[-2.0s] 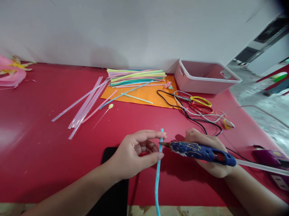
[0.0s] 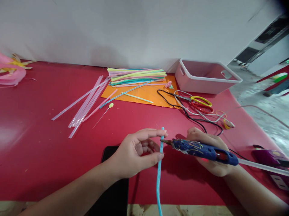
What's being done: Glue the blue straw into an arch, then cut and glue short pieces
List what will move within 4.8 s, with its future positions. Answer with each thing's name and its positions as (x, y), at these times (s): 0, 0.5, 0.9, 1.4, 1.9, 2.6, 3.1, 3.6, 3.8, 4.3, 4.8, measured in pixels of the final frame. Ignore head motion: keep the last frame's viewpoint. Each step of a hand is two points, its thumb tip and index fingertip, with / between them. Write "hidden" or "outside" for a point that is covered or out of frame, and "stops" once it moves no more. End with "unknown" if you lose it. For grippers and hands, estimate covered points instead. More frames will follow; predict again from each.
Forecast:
light blue pipe cleaner: (158, 192) (158, 193) (161, 193) (160, 193) (161, 193) (183, 201) (139, 139) (132, 127) (108, 124) (110, 128) (103, 122)
dark blue hot glue gun: (202, 151) (202, 152) (203, 153) (206, 156) (204, 153) (194, 137) (189, 132) (192, 131) stops
red and yellow handled scissors: (195, 101) (195, 101) (195, 101) (195, 101) (195, 101) (195, 101) (195, 101) (195, 101) (191, 100) (214, 114) (204, 171)
left hand: (166, 158)/(167, 134) (166, 158)/(166, 134) (166, 158)/(166, 133) (166, 158)/(166, 133) (166, 159)/(167, 134) (155, 140)/(151, 119) (124, 112)/(110, 93) (134, 124)/(135, 113) (139, 125)/(139, 122) (139, 137)/(140, 136) (129, 140)/(138, 139)
right hand: (193, 153)/(189, 150) (193, 154)/(190, 152) (193, 156)/(189, 153) (195, 156)/(191, 154) (193, 154)/(190, 151) (191, 142)/(186, 133) (204, 138)/(190, 126) (197, 104)/(194, 101) (190, 105)/(190, 100) (208, 119)/(209, 122) (196, 167)/(208, 197)

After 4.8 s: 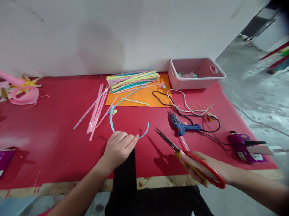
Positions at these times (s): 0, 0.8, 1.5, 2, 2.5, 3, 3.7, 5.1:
light blue pipe cleaner: (113, 130) (119, 130) (124, 139) (117, 142) (121, 146) (138, 166) (108, 175) (102, 169)
red and yellow handled scissors: (183, 154) (177, 155) (175, 144) (158, 128) (166, 123) (173, 136) (173, 132) (170, 147)
left hand: (133, 140)/(139, 138) (138, 141)/(143, 140) (146, 151)/(149, 150) (138, 143)/(142, 137) (146, 143)/(149, 137) (147, 139)/(145, 142) (145, 143)/(145, 142) (139, 134)/(133, 138)
right hand: (178, 153)/(186, 169) (170, 162)/(180, 168) (171, 140)/(173, 155) (143, 140)/(154, 141) (150, 135)/(157, 133) (150, 144)/(158, 143) (149, 138)/(159, 136) (164, 149)/(175, 161)

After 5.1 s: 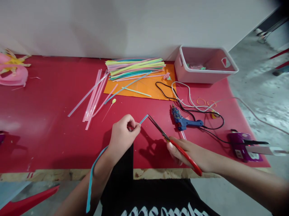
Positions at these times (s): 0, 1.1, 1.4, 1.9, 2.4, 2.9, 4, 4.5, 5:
light blue pipe cleaner: (97, 160) (108, 150) (110, 147) (109, 145) (107, 147) (107, 145) (107, 141) (106, 145) (103, 152)
red and yellow handled scissors: (171, 142) (166, 137) (165, 134) (166, 131) (168, 134) (167, 133) (170, 134) (170, 138) (170, 136)
left hand: (138, 126)/(132, 129) (143, 124)/(140, 126) (143, 122)/(141, 124) (141, 121)/(138, 124) (141, 121)/(137, 123) (146, 121)/(140, 124) (139, 114)/(135, 117) (142, 120)/(139, 121) (143, 122)/(141, 120)
right hand: (165, 143)/(175, 155) (158, 141)/(171, 150) (157, 137)/(171, 148) (160, 126)/(169, 145) (158, 138)/(173, 146) (164, 121)/(166, 148) (171, 122)/(167, 149) (162, 144)/(176, 149) (162, 142)/(175, 147)

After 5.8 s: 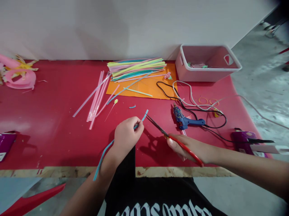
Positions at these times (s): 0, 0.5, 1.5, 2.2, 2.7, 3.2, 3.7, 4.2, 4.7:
light blue pipe cleaner: (106, 149) (107, 148) (105, 147) (105, 148) (108, 147) (108, 148) (109, 146) stops
red and yellow handled scissors: (170, 137) (168, 136) (166, 131) (169, 132) (168, 135) (169, 135) (167, 134) stops
left hand: (140, 123)/(140, 128) (141, 124)/(142, 127) (138, 120)/(140, 123) stops
right hand: (163, 141)/(174, 151) (160, 141)/(173, 150) (157, 132)/(172, 143) (160, 137)/(174, 144) (160, 140)/(174, 146) (161, 140)/(174, 146) (159, 139)/(175, 147) (158, 135)/(173, 142) (161, 134)/(174, 146)

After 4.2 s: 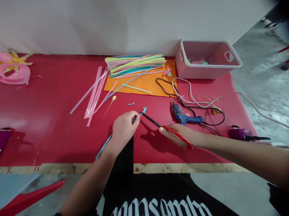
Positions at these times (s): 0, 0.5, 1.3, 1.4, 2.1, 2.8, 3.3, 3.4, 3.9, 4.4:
light blue pipe cleaner: (107, 142) (107, 142) (107, 143) (104, 148) (108, 146) (132, 148) (132, 149) (132, 149) (131, 146) (130, 145)
red and yellow handled scissors: (165, 128) (165, 130) (165, 134) (167, 131) (166, 132) (165, 129) stops

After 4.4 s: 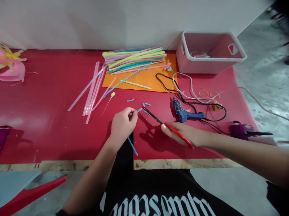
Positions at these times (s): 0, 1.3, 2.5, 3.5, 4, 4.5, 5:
light blue pipe cleaner: (130, 142) (135, 137) (136, 137) (134, 134) (134, 134) (135, 132) (136, 133)
left hand: (136, 113)/(136, 115) (139, 113)/(138, 117) (139, 112)/(139, 117) (139, 114)/(138, 120) stops
right hand: (157, 129)/(172, 136) (157, 135)/(171, 140) (157, 134)/(171, 139) (158, 132)/(173, 137) (157, 130)/(172, 135) (160, 123)/(171, 136) (157, 133)/(172, 138)

